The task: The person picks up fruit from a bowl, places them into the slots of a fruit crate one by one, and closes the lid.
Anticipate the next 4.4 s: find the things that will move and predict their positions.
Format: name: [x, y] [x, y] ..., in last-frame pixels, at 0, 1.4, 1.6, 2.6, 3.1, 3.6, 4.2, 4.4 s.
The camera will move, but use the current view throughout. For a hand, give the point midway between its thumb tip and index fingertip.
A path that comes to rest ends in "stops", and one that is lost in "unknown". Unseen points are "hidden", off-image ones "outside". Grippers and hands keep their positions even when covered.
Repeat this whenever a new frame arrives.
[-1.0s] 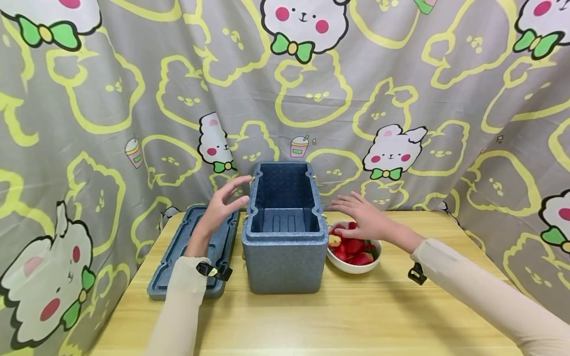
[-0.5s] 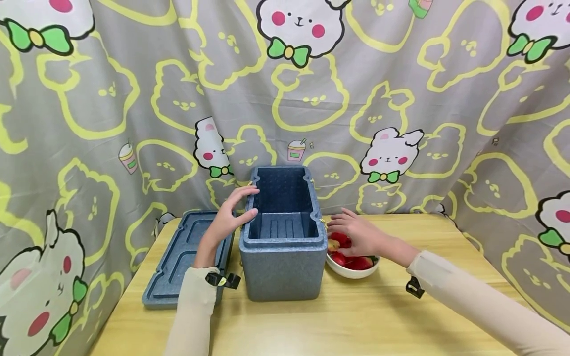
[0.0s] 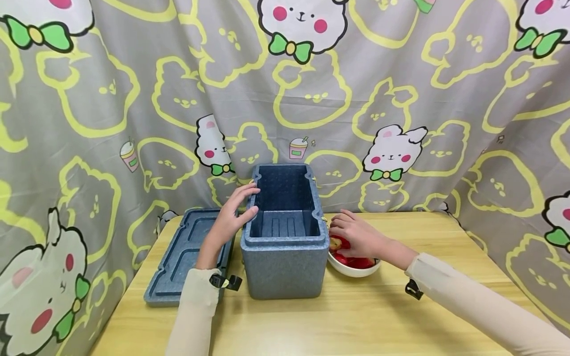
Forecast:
red strawberry with a yellow end: [336, 242] [336, 242] [337, 239] [334, 189] [305, 182] [285, 188] [279, 201] [279, 202]
right hand: [333, 246] [334, 246] [337, 244] [338, 191] [308, 183] [286, 188] [280, 202] [280, 204]

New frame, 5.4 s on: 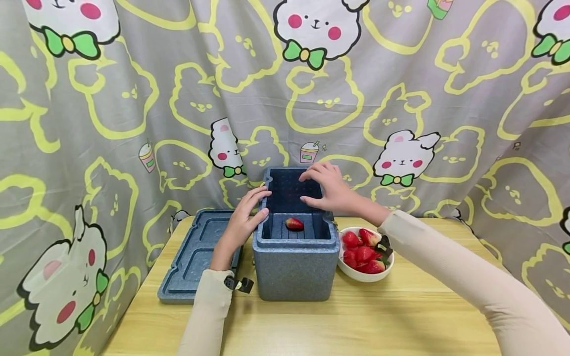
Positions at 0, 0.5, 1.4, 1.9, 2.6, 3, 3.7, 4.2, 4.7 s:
red strawberry with a long stem: [350, 239] [350, 239] [350, 239] [350, 239] [351, 238] [351, 238] [352, 237] [357, 227] [362, 209]
right hand: [301, 191] [340, 195] [353, 237] [352, 240] [351, 239] [352, 239] [350, 239] [356, 229] [364, 210]

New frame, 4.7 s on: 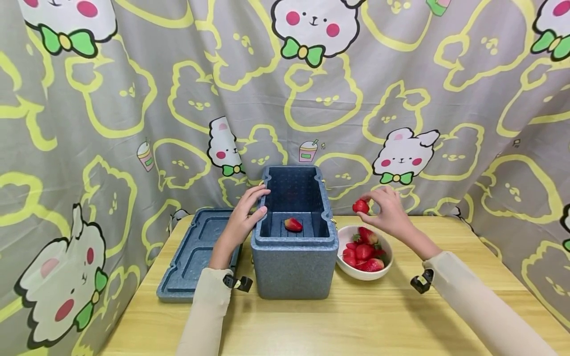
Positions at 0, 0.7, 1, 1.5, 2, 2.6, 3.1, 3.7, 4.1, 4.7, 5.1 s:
red strawberry with a long stem: [361, 207] [364, 166] [349, 158] [318, 165] [300, 182] [295, 194] [294, 199] [306, 230] stops
right hand: [363, 208] [365, 167] [350, 158] [315, 167] [297, 184] [292, 196] [291, 202] [292, 199] [307, 191] [341, 202] [351, 231]

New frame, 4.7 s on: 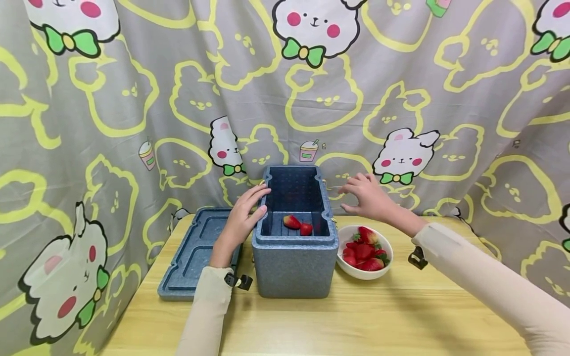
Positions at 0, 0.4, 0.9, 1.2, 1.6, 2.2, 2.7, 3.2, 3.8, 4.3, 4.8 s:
red strawberry: [362, 251] [362, 251] [362, 251] [362, 251] [363, 248] [360, 240] [356, 224] [354, 199] [337, 176] [309, 174] [297, 191]
right hand: [341, 202] [351, 231] [361, 248] [363, 252] [362, 254] [360, 248] [357, 228] [356, 200] [337, 177] [309, 177] [296, 193]

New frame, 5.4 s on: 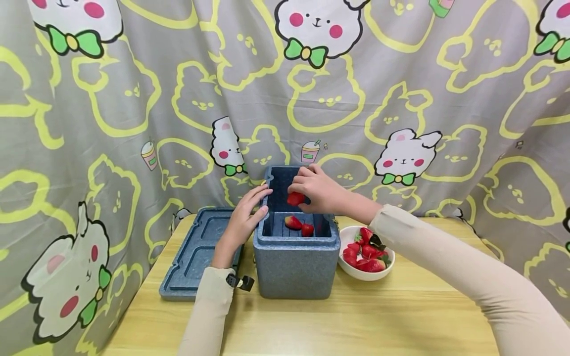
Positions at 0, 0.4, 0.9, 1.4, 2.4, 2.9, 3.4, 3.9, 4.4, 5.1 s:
small red strawberry with a thin stem: [349, 254] [349, 254] [349, 254] [349, 254] [349, 254] [349, 254] [349, 254] [347, 249] [347, 247] [349, 233]
right hand: [294, 201] [293, 202] [295, 202] [307, 193] [352, 229] [351, 250] [347, 249] [347, 252] [345, 250] [352, 236]

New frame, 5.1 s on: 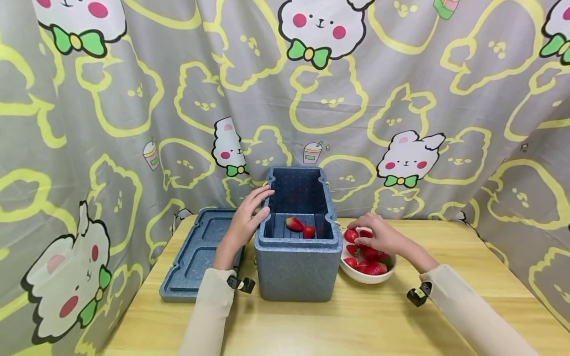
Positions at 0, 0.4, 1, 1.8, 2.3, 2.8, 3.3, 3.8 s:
small red strawberry with a thin stem: [351, 235] [352, 232] [354, 228] [356, 216] [360, 194] [348, 184] [336, 184] [318, 192]
right hand: [354, 238] [354, 234] [357, 230] [359, 218] [363, 196] [351, 186] [338, 187] [319, 195]

